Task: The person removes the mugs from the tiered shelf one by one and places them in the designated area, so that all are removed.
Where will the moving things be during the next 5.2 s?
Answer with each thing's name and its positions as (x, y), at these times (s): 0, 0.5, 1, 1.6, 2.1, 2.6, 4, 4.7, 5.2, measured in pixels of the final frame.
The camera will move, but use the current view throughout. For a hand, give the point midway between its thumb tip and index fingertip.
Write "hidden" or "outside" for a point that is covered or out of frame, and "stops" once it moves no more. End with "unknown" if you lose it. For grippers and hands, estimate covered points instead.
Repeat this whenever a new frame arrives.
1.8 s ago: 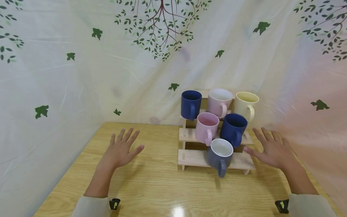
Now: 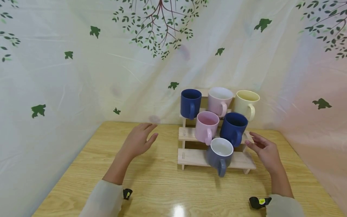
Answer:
dark blue mug: (191, 103) (191, 103) (191, 103) (191, 103) (191, 103) (191, 103) (189, 103) (172, 103) (152, 104)
left hand: (158, 130) (171, 123) (185, 117) (193, 113) (194, 110) (195, 109) (188, 110) (169, 110) (150, 111)

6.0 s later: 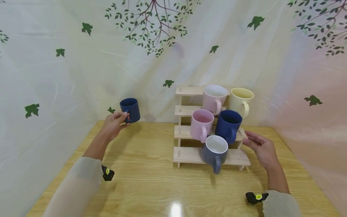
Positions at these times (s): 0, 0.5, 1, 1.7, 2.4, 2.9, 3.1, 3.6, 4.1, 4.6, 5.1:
dark blue mug: (130, 110) (126, 114) (123, 118) (122, 121) stops
left hand: (129, 114) (124, 118) (121, 123) (119, 125) (116, 127) (116, 126) (116, 125) (117, 113) (133, 107) (155, 106) (173, 108)

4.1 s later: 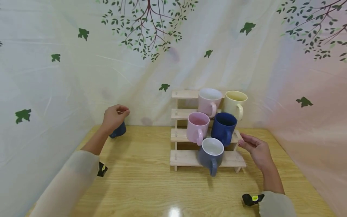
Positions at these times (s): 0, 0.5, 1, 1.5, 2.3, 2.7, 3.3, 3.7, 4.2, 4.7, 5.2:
left hand: (130, 110) (152, 110) (169, 111) (184, 113) (206, 114) (213, 115) (215, 111) (215, 110) (216, 109) stops

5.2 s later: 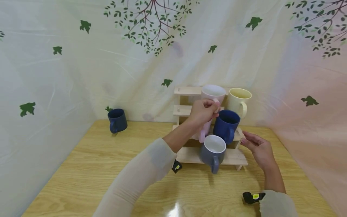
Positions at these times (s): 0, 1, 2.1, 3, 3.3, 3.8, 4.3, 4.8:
pale pink mug with white interior: (213, 98) (214, 92) (186, 83) (151, 87) (144, 93) (136, 105) (134, 113) (136, 118)
left hand: (219, 104) (217, 99) (187, 91) (152, 92) (144, 97) (136, 107) (134, 116) (135, 121)

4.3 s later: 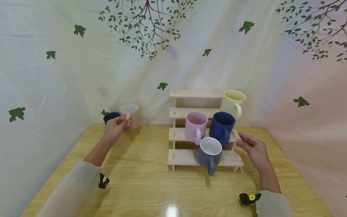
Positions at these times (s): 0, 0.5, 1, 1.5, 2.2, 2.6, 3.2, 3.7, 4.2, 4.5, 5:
pale pink mug with white interior: (130, 116) (131, 121) stops
left hand: (130, 119) (131, 124) (131, 126) (128, 127) (128, 127) (126, 126) (122, 118) (131, 112) (147, 108) (159, 108) (180, 109)

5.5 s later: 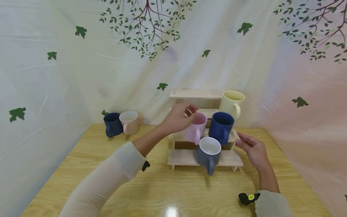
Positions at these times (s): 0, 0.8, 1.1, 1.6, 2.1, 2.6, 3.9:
left hand: (198, 113) (217, 116) (225, 115) (233, 110) (239, 110) (241, 111) (243, 107)

